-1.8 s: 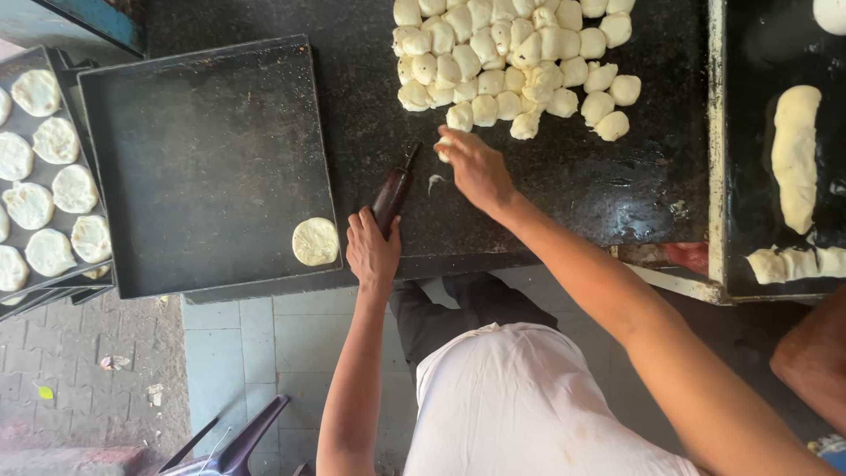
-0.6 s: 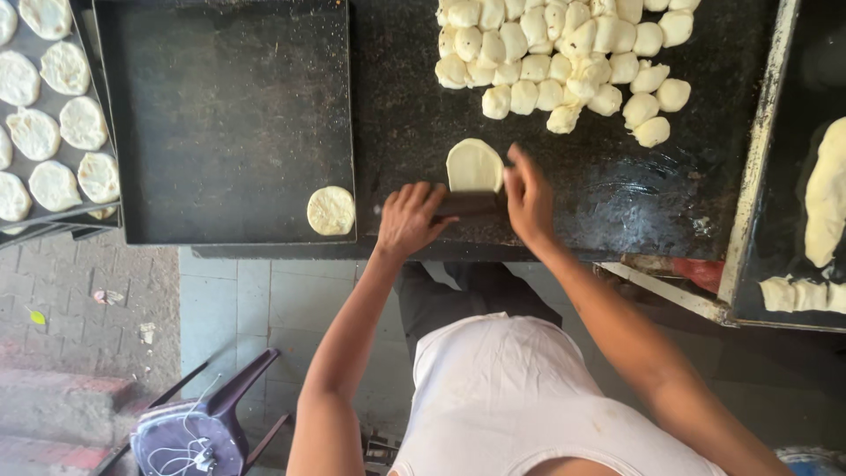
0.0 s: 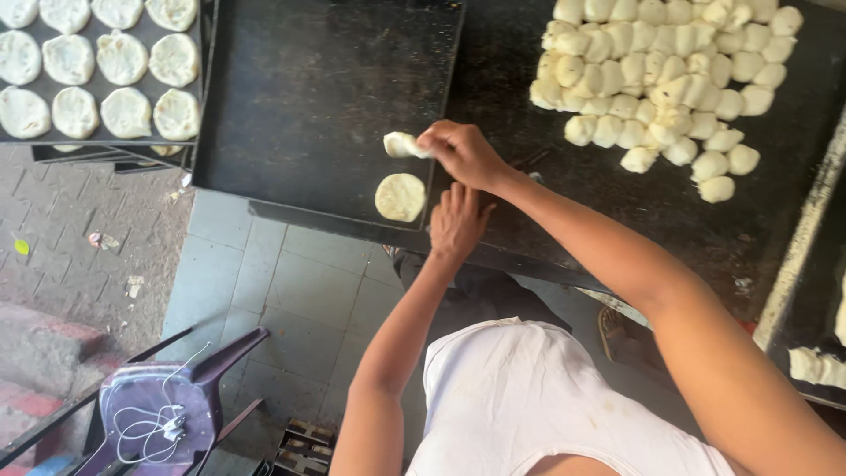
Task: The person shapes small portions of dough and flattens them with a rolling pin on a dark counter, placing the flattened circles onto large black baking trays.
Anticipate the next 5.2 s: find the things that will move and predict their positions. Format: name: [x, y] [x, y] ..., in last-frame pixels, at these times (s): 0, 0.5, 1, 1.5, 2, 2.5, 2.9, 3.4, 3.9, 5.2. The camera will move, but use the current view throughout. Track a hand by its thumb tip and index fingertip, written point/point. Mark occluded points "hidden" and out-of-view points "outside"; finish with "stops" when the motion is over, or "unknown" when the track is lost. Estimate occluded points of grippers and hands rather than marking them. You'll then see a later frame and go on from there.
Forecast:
dark wooden rolling pin: [492, 193] [497, 192] [496, 173] [501, 168] [503, 182] [550, 193] [540, 211] [485, 195] [495, 179] [507, 148]
small dough piece: [579, 130] [579, 130] [576, 193] [565, 192] [553, 198] [551, 185] [551, 185] [497, 161] [408, 84] [429, 82]
small dough piece: [608, 130] [608, 130] [608, 130] [608, 130] [608, 130] [608, 130] [608, 130] [608, 130] [608, 130] [544, 167]
left hand: [491, 208]/[470, 183] [486, 219]/[477, 192] [498, 195]/[473, 174] [499, 192]/[474, 172] [500, 199]/[478, 177] [543, 205]/[524, 171] [531, 224]/[524, 185] [495, 192]/[473, 169] [488, 199]/[473, 177] [504, 173]/[481, 156]
right hand: [427, 145]/[424, 147] [426, 180]/[428, 170] [591, 212]/[593, 195] [577, 208]/[571, 182] [544, 232]/[570, 182] [591, 157]/[592, 157] [588, 189]/[594, 175] [487, 138]/[484, 144] [412, 85]/[423, 58] [556, 180]/[545, 149]

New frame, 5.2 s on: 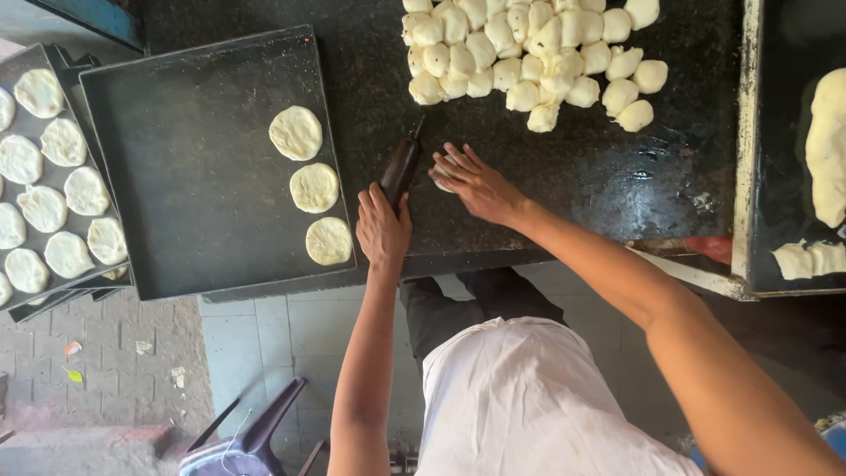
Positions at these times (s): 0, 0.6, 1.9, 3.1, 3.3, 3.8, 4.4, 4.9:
dark wooden rolling pin: [398, 172] [445, 194] [411, 205] [408, 178] [410, 177] [408, 184] [450, 187] [404, 202]
small dough piece: [447, 173] [451, 187] [294, 85] stops
small dough piece: [522, 97] [522, 97] [522, 97] [487, 164] [478, 139] [474, 188] [453, 184] [451, 187]
left hand: [404, 197]/[376, 189] [440, 214]/[413, 189] [418, 212]/[391, 195] [414, 199]/[385, 189] [415, 200]/[386, 188] [414, 197]/[382, 185] [451, 203]/[421, 178] [411, 219]/[383, 205]
right hand: [458, 185]/[433, 161] [464, 158]/[464, 150] [304, 63]/[298, 64] [487, 191]/[482, 162] [483, 140]/[471, 124] [449, 244]/[460, 186] [482, 153]/[479, 149] [458, 167]/[465, 149]

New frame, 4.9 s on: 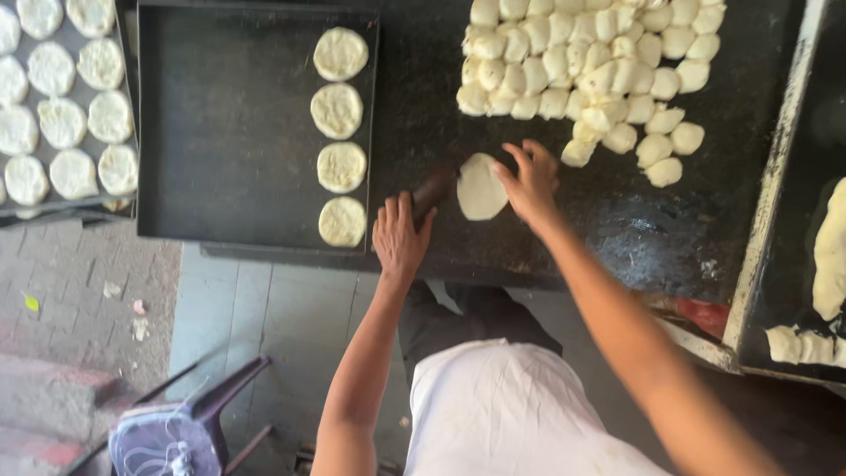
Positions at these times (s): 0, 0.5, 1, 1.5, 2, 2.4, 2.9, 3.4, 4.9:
dark wooden rolling pin: [431, 192] [411, 197] [428, 197] [440, 189] [436, 182] [432, 179] [431, 181] [481, 179] [434, 182]
small dough piece: [481, 186] [307, 209] [295, 221] [305, 213] stops
small dough piece: [576, 152] [576, 152] [576, 152] [588, 148] [508, 179] [500, 179] [485, 182] [494, 187] [292, 162]
left hand: [434, 210]/[409, 191] [418, 214]/[402, 195] [425, 224]/[409, 201] [434, 213]/[414, 188] [433, 207]/[409, 186] [432, 207]/[406, 187] [431, 206]/[406, 190] [473, 200]/[453, 164] [425, 212]/[412, 187]
right hand: [492, 167]/[503, 151] [316, 200]/[309, 199] [317, 231]/[290, 242] [577, 159]/[585, 137] [509, 192]/[527, 156] [503, 195]/[511, 160] [471, 212]/[488, 158] [514, 145]/[514, 136] [305, 175]/[294, 177]

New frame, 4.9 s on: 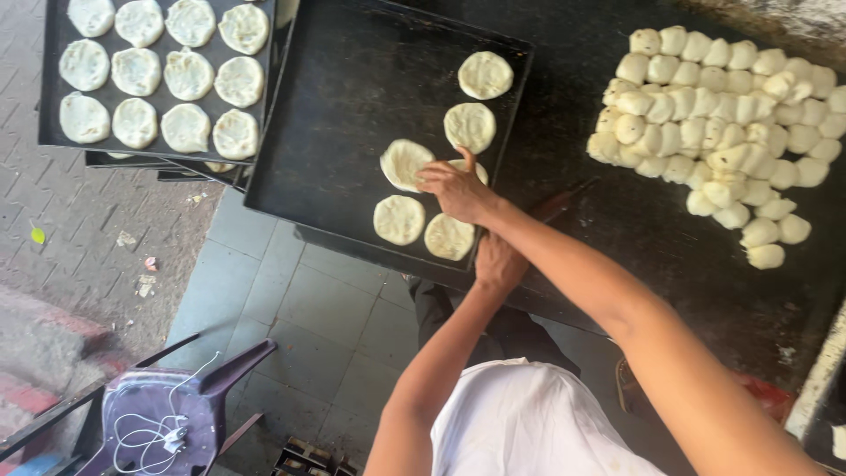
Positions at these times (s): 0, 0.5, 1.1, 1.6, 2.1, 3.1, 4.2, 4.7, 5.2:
dark wooden rolling pin: [542, 216] [549, 222] [568, 214] [569, 216] [564, 215] [568, 208] [559, 221] [540, 222] [552, 228]
small dough piece: [407, 165] [428, 169] stops
small dough piece: [718, 193] [718, 193] [754, 177] [675, 224] [618, 229] [621, 230] [592, 236] [487, 173] [422, 119]
left hand: [525, 242]/[519, 215] [534, 251]/[527, 242] [557, 234]/[542, 209] [562, 235]/[545, 213] [558, 234]/[540, 213] [563, 235]/[542, 211] [559, 238]/[539, 214] [545, 239]/[529, 216] [541, 252]/[539, 233]
right hand: [430, 182]/[418, 182] [491, 179]/[487, 161] [759, 184]/[767, 169] [697, 225]/[714, 218] [631, 251]/[642, 225] [594, 265]/[617, 226] [608, 221]/[629, 208] [494, 149]/[484, 156] [412, 143]/[420, 104]

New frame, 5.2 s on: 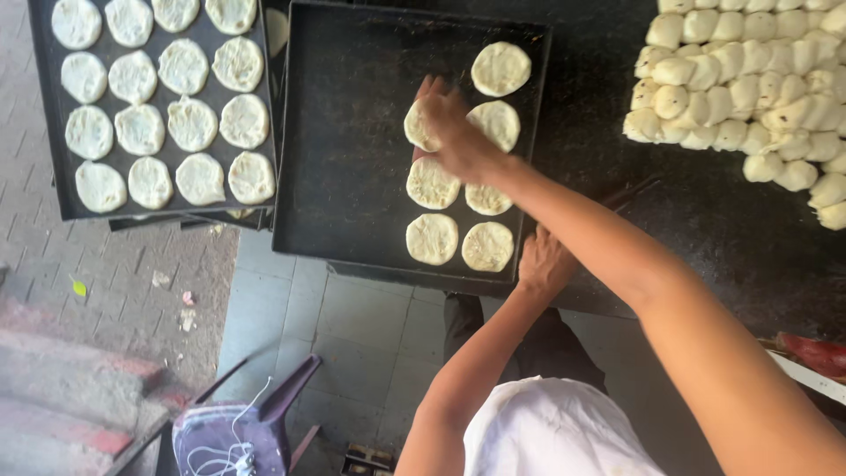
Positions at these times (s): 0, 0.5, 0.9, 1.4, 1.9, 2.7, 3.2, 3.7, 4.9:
dark wooden rolling pin: [582, 222] [580, 226] [595, 209] [593, 208] [608, 195] [590, 206] [585, 224] [600, 227] [617, 205]
small dough piece: [426, 124] [450, 120] stops
small dough piece: [763, 167] [763, 167] [757, 165] [629, 182] [639, 228] [637, 226] [463, 64] [471, 66] [471, 66]
small dough piece: [796, 176] [796, 176] [796, 176] [796, 176] [796, 176] [796, 176] [796, 176] [796, 176] [656, 219]
left hand: [571, 251]/[567, 229] [583, 244]/[567, 218] [593, 229]/[567, 208] [592, 227]/[565, 211] [606, 223]/[580, 199] [586, 232]/[562, 210] [595, 237]/[576, 209] [587, 255]/[582, 223] [608, 224]/[587, 203]
right hand: [418, 155]/[422, 108] [584, 149]/[586, 126] [788, 177]/[791, 162] [661, 209]/[649, 187] [625, 271]/[648, 227] [655, 210]/[677, 202] [493, 65]/[488, 73] [504, 106]/[502, 79] [654, 237]/[659, 202]

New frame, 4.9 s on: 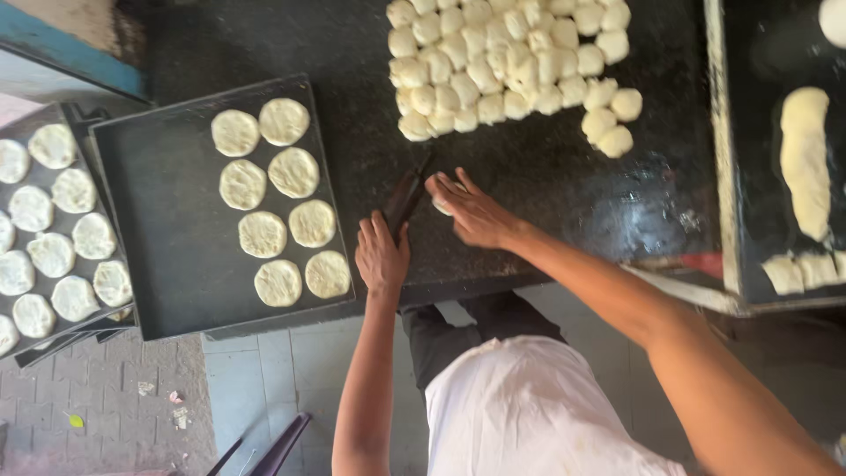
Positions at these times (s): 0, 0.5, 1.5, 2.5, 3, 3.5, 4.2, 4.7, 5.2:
dark wooden rolling pin: [402, 202] [428, 202] [379, 226] [406, 226] [409, 212] [413, 215] [420, 218] [398, 210] [435, 206]
small dough piece: [443, 201] [445, 213] [437, 224] [231, 291] stops
small dough piece: [599, 124] [599, 124] [599, 124] [599, 124] [622, 116] [493, 192] [482, 190] [453, 210] [440, 207]
left hand: [403, 221]/[375, 211] [425, 223]/[399, 200] [390, 240]/[361, 229] [412, 246]/[392, 223] [412, 234]/[386, 214] [418, 237]/[391, 218] [431, 236]/[402, 217] [405, 227]/[377, 211] [428, 214]/[402, 183]
right hand: [444, 217]/[427, 189] [442, 169]/[442, 167] [429, 219]/[436, 206] [320, 241]/[318, 231] [613, 132]/[642, 92] [501, 213]/[486, 198] [483, 206]/[478, 183] [428, 263]/[439, 209] [453, 163]/[455, 160]

